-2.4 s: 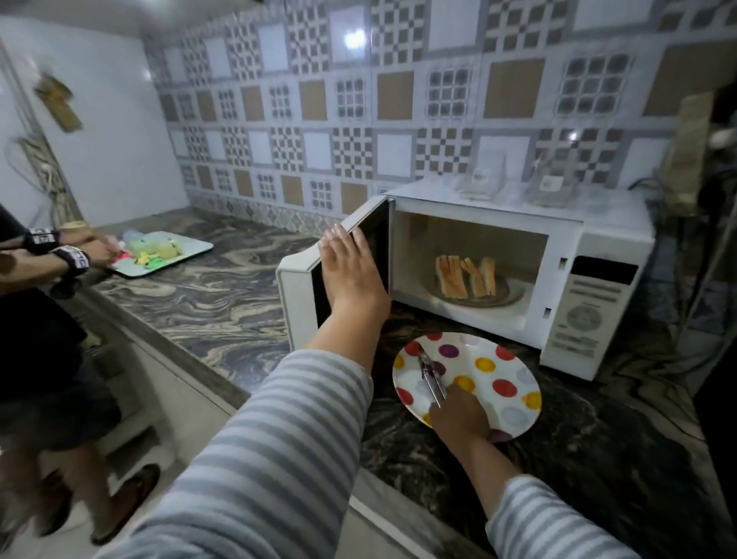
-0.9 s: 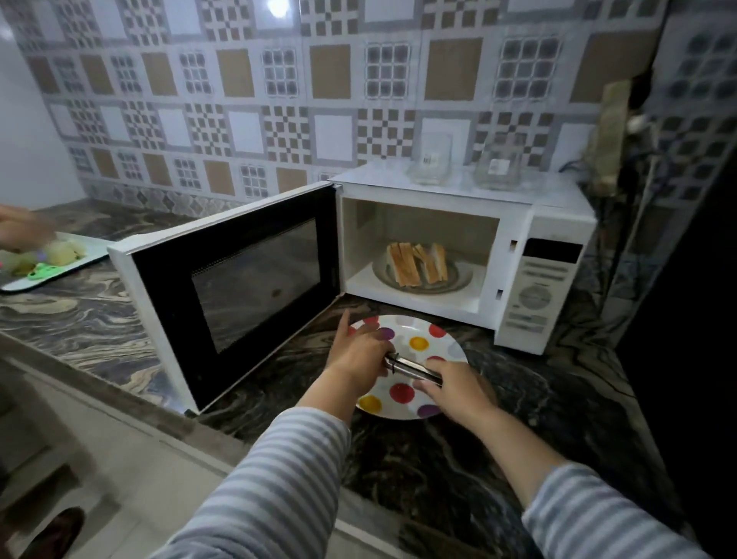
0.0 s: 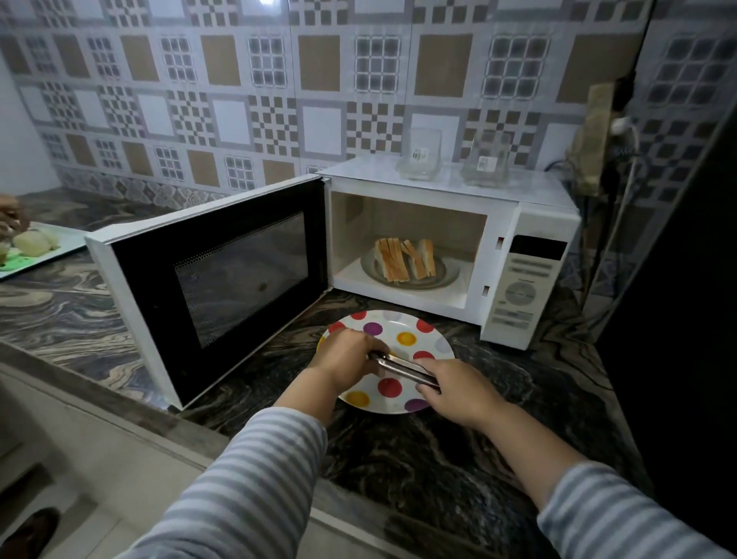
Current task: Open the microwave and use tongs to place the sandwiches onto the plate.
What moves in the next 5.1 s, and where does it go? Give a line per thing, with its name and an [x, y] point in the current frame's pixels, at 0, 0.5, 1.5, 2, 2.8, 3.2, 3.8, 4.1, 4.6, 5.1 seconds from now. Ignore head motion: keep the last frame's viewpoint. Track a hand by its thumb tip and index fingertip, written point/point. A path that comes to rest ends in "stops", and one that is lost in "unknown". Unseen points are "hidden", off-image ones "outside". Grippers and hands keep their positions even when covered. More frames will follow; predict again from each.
metal tongs: [403, 369] [406, 323] [402, 274] [405, 271] [382, 333] [378, 363] [411, 311] [415, 277] [415, 269] [434, 274]
polka-dot plate: [387, 361] [384, 356] [375, 348] stops
stack of sandwich halves: [390, 259] [390, 259] [389, 257] [389, 254] [362, 308] [358, 341] stops
triangular sandwich half: [413, 259] [413, 259] [413, 259] [413, 259] [413, 259] [413, 259] [413, 259] [413, 259] [398, 258] [407, 255]
left hand: [379, 367]/[389, 355] [352, 360]/[321, 338] [356, 363]/[320, 332] [354, 365]/[319, 334] [343, 362]/[307, 336] stops
right hand: [414, 384]/[409, 370] [407, 352]/[418, 336] [402, 282]/[411, 287] [398, 279]/[409, 292] [386, 347]/[391, 335] [387, 381]/[394, 359] [415, 336]/[422, 329] [436, 289]/[435, 272] [431, 279]/[427, 270] [433, 288]/[450, 277]

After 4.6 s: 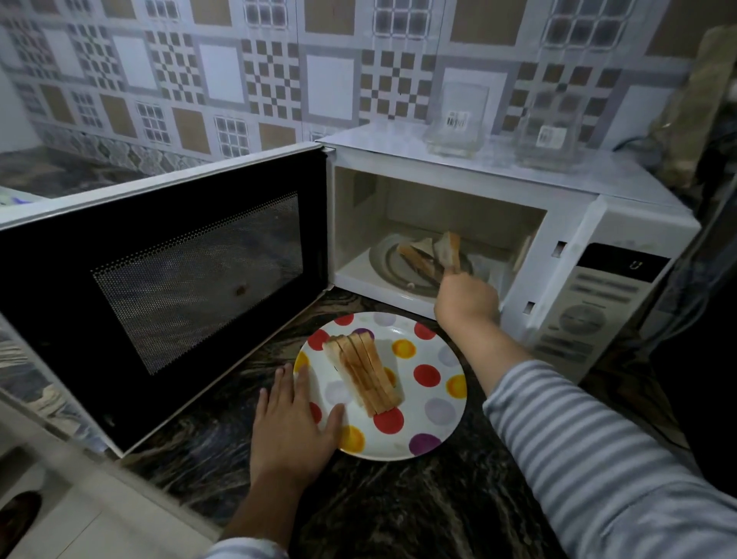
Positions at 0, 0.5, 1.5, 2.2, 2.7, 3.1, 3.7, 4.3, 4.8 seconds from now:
metal tongs: [438, 272] [463, 280] [445, 277] [440, 407] [481, 309] [475, 268] [459, 274] [451, 276] [445, 296]
triangular sandwich half: [418, 258] [431, 253] [419, 255] [406, 366] stops
triangular sandwich half: [449, 250] [449, 250] [449, 250] [449, 250] [449, 250] [449, 250] [432, 256] [421, 254] [417, 256]
right hand: [459, 288]/[453, 273] [460, 298]/[483, 285] [453, 293]/[452, 296] [444, 434]/[456, 402] [478, 337]/[482, 344] [468, 285]/[466, 301] [455, 296]/[451, 308] [452, 299]/[451, 305] [449, 321]/[458, 301]

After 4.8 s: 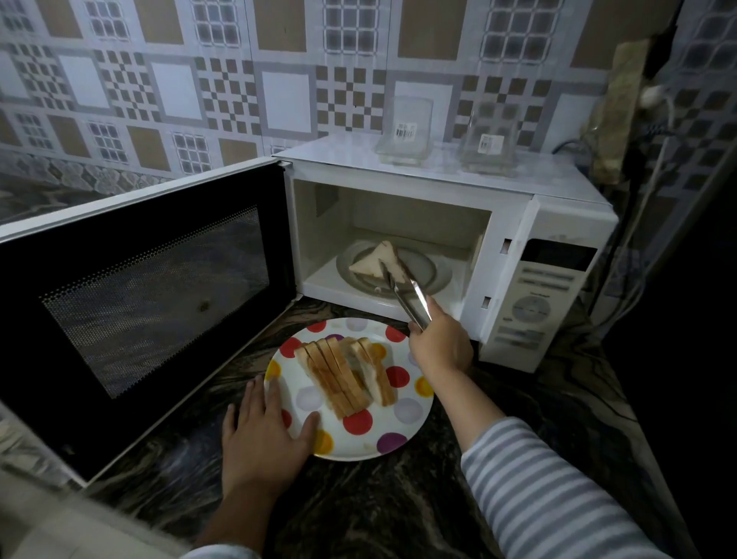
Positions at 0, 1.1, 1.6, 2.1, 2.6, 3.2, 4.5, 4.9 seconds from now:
metal tongs: [409, 297] [416, 291] [407, 295] [415, 302] [425, 316] [428, 341] [460, 397] [445, 398]
triangular sandwich half: [379, 262] [382, 276] [371, 272] [378, 278] [377, 295] [376, 292] [400, 398] [401, 426]
right hand: [414, 322]/[422, 301] [420, 315]/[439, 316] [416, 319]/[420, 319] [423, 323]/[430, 319] [428, 333]/[429, 339] [428, 342]/[422, 357] [474, 434]/[475, 406] [455, 430]/[455, 407]

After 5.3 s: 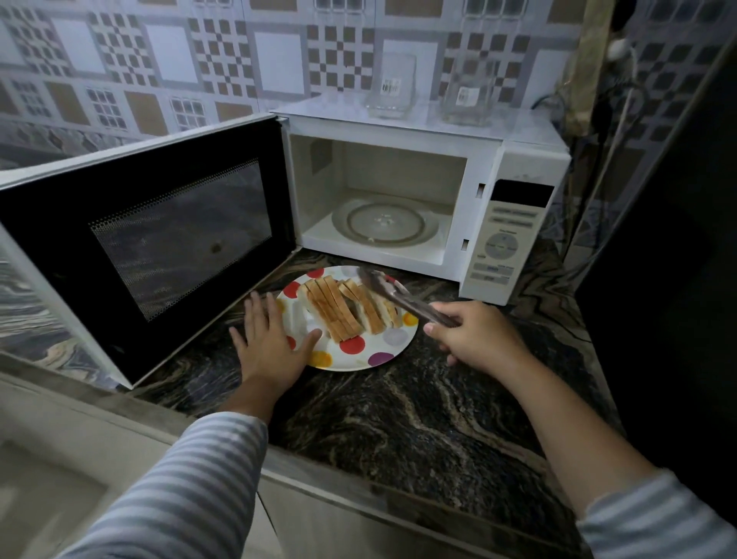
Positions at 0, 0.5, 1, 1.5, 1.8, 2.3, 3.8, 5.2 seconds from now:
metal tongs: [409, 303] [350, 300] [322, 304] [330, 292] [336, 292] [343, 296] [307, 330] outside
polka-dot plate: [347, 317] [347, 317] [347, 317] [347, 317] [347, 317] [347, 317] [348, 318] outside
stack of sandwich halves: [330, 307] [330, 307] [330, 307] [330, 307] [330, 307] [330, 307] [330, 307] outside
triangular sandwich half: [364, 305] [364, 305] [364, 305] [364, 305] [364, 305] [364, 305] [364, 305] outside
triangular sandwich half: [387, 304] [387, 304] [387, 304] [387, 304] [387, 304] [387, 304] [387, 304] outside
left hand: [318, 325]/[269, 290] [333, 308]/[338, 280] [293, 320]/[295, 301] [291, 311]/[294, 292] [298, 307]/[298, 289] [313, 309]/[318, 293] [283, 319]/[277, 297] outside
right hand: [424, 322]/[426, 299] [360, 315]/[350, 288] [337, 307]/[331, 297] [349, 298]/[351, 264] [346, 294]/[358, 279] [348, 309]/[346, 269] [403, 310]/[411, 286] [169, 529]/[165, 461]

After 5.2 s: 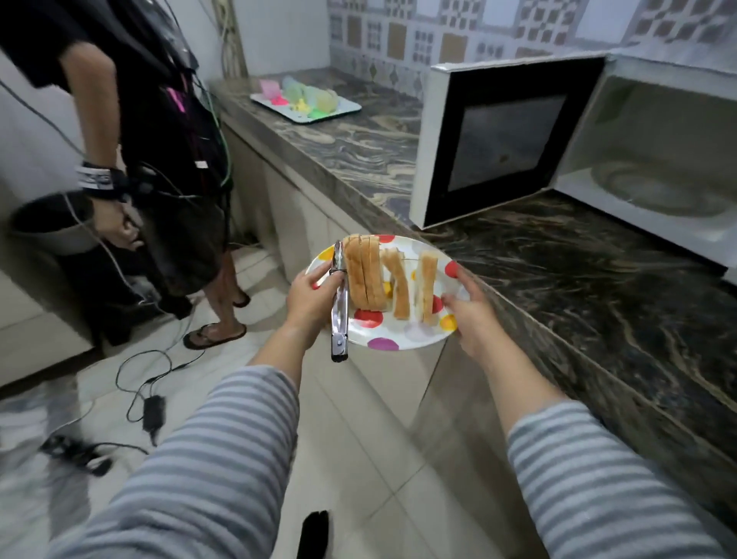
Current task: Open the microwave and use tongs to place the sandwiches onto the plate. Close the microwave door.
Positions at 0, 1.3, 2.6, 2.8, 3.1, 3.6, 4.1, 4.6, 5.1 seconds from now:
microwave door: [504, 141] [504, 141] [460, 120] [479, 151] [522, 161] [626, 161] [648, 149] stops
metal tongs: [340, 302] [346, 134] [342, 135] hidden hidden hidden hidden hidden hidden
polka-dot plate: [386, 292] [384, 146] [434, 156] stops
stack of sandwich halves: [365, 272] [356, 111] [359, 88] [359, 88] [359, 88] hidden hidden hidden hidden
triangular sandwich half: [396, 282] [375, 125] [374, 118] hidden hidden hidden hidden hidden hidden
triangular sandwich half: [425, 286] [403, 145] [423, 166] stops
left hand: [345, 274]/[343, 261] [360, 131]/[363, 129] [457, 66]/[473, 66] [507, 49]/[532, 49] [548, 56]/[581, 58] [675, 82]/[703, 62] [707, 93]/[714, 44] [708, 96]/[698, 61] [706, 97]/[689, 64]
right hand: [443, 298]/[448, 266] [414, 156]/[429, 142] [437, 54]/[462, 25] [469, 70]/[511, 26] [522, 111]/[585, 60] [717, 119]/outside outside outside outside

